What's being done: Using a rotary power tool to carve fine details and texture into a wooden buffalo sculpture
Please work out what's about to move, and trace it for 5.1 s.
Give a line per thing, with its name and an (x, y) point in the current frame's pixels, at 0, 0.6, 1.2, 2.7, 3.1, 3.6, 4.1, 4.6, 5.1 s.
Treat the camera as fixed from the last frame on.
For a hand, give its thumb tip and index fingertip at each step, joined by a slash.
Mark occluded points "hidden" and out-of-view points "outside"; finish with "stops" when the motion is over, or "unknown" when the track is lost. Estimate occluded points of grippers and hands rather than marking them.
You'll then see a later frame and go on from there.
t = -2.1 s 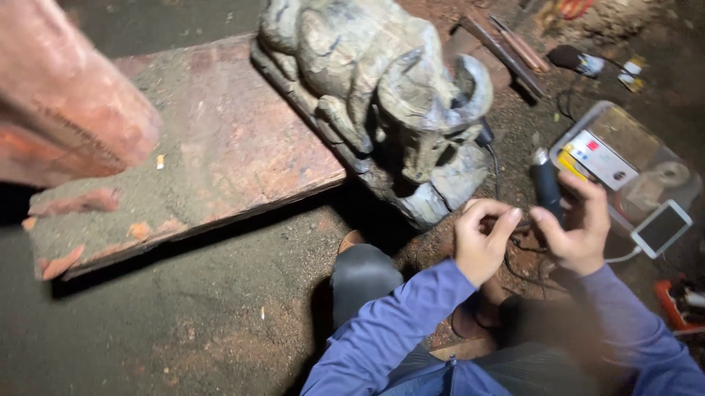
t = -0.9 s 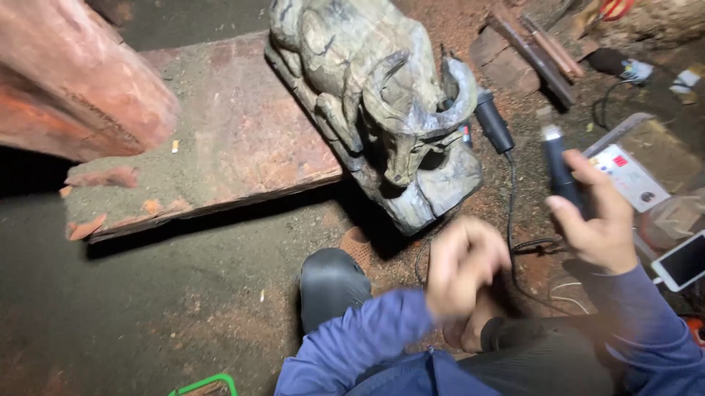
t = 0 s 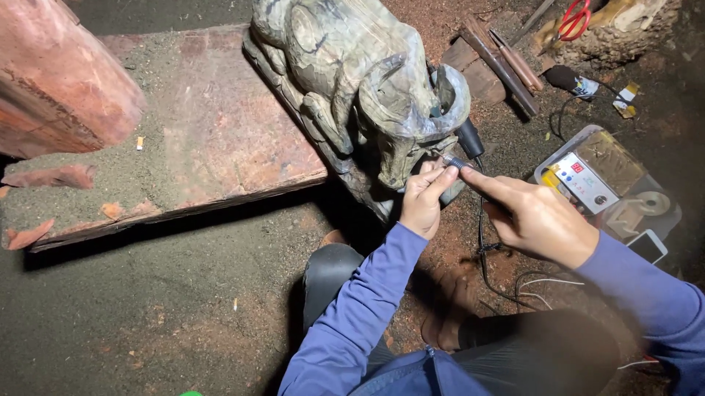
black handheld rotary carving tool: (483, 184) (478, 184) (458, 199) (455, 201) (453, 206) (453, 203) (477, 199) (483, 194) (483, 190)
left hand: (453, 175)/(461, 171) (453, 174)/(461, 172) (449, 178)/(456, 170) (447, 179)/(453, 173) (450, 178)/(453, 173) (450, 176)/(452, 167) (468, 179)/(471, 171) (467, 179)/(472, 180) (468, 172)/(473, 174)
right hand: (502, 212)/(468, 168) (502, 216)/(468, 166) (455, 217)/(455, 188) (448, 214)/(453, 186) (447, 215)/(454, 187) (445, 214)/(455, 186) (469, 213)/(474, 186) (482, 212)/(473, 185) (481, 211)/(471, 180)

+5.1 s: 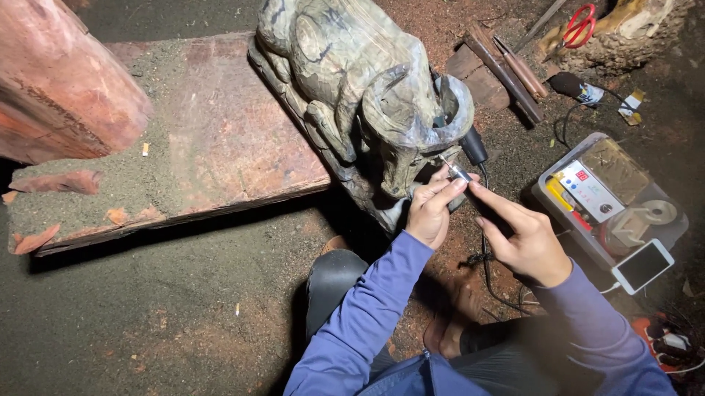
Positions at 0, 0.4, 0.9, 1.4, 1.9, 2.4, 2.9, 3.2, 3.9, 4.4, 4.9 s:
black handheld rotary carving tool: (483, 198) (488, 191) (491, 187) (490, 185) (496, 188) (500, 188) (498, 186) (496, 186) (498, 192) stops
right hand: (480, 219)/(471, 188) (498, 224)/(483, 179) (511, 220)/(478, 171) (513, 215)/(473, 166) (519, 219)/(482, 173) (515, 217)/(485, 171) (519, 216)/(483, 168) (518, 214)/(481, 168) (511, 219)/(486, 176) (511, 220)/(481, 176) (508, 221)/(489, 179)

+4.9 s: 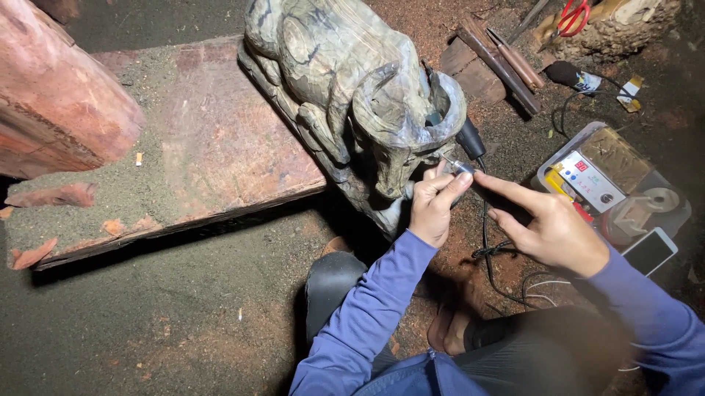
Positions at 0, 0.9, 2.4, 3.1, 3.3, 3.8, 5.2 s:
right hand: (502, 219)/(481, 177) (485, 214)/(475, 185) (480, 206)/(472, 182) (484, 205)/(477, 181) (485, 203)/(478, 179) (496, 212)/(480, 179) (484, 221)/(473, 183)

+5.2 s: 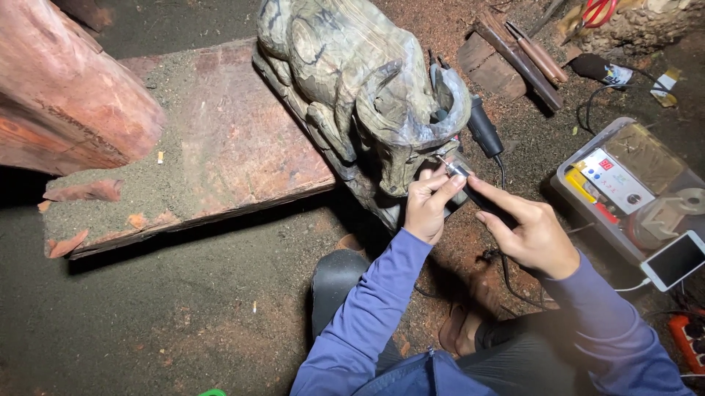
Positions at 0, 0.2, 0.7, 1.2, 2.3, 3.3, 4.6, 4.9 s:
left hand: (462, 181)/(466, 176) (466, 178)/(466, 177) (473, 183)/(475, 177) (465, 180)/(465, 174) (456, 179)/(454, 167) (460, 177)/(457, 164) (464, 177)/(462, 166) (465, 177)/(465, 165)
right hand: (485, 220)/(474, 182) (482, 217)/(472, 185) (493, 218)/(482, 189) (478, 216)/(468, 184) (465, 211)/(458, 183) (476, 203)/(469, 179) (489, 202)/(480, 171) (491, 201)/(482, 172)

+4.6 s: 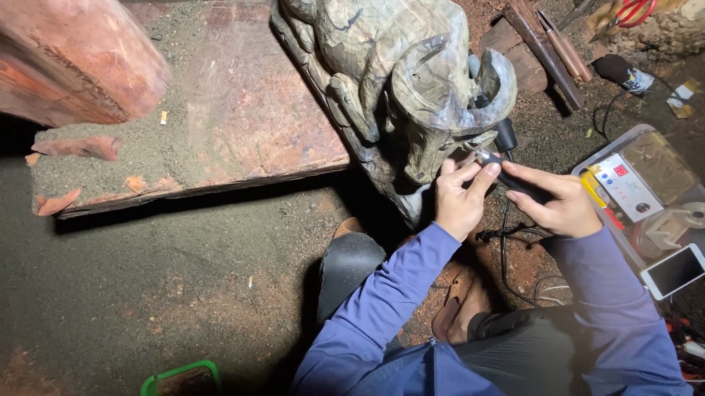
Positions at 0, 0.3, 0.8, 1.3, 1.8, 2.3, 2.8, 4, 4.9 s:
black handheld rotary carving tool: (512, 179) (515, 179) (514, 181) (508, 188) (491, 196) (491, 197) (497, 196) (504, 198) (511, 193)
right hand: (514, 200)/(511, 167) (517, 199)/(513, 167) (516, 201)/(513, 168) (501, 201)/(500, 174) (485, 213)/(494, 181) (484, 212)/(494, 180) (488, 208)/(496, 179) (497, 211)/(503, 177) (503, 209)/(507, 176)

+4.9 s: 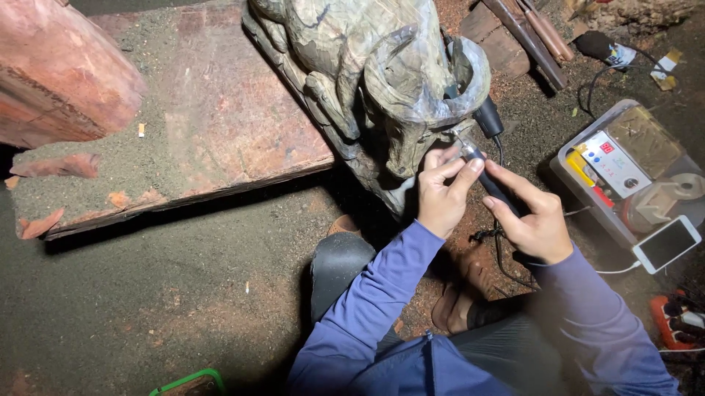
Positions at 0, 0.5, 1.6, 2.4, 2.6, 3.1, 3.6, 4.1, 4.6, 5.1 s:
black handheld rotary carving tool: (491, 183) (500, 175) (485, 178) (469, 185) (470, 185) (482, 183) (487, 176) (488, 172) stops
left hand: (480, 161)/(479, 151) (482, 165)/(483, 152) (475, 159)/(473, 148) (465, 163)/(465, 154) (465, 164)/(465, 155) (469, 164)/(465, 152) (469, 163)/(469, 154) (471, 163)/(474, 151) stops
right hand: (485, 199)/(486, 166) (500, 195)/(497, 160) (479, 192)/(474, 164) (464, 199)/(471, 167) (465, 199)/(472, 167) (476, 197)/(477, 168) (487, 198)/(485, 160) (493, 193)/(492, 157) stops

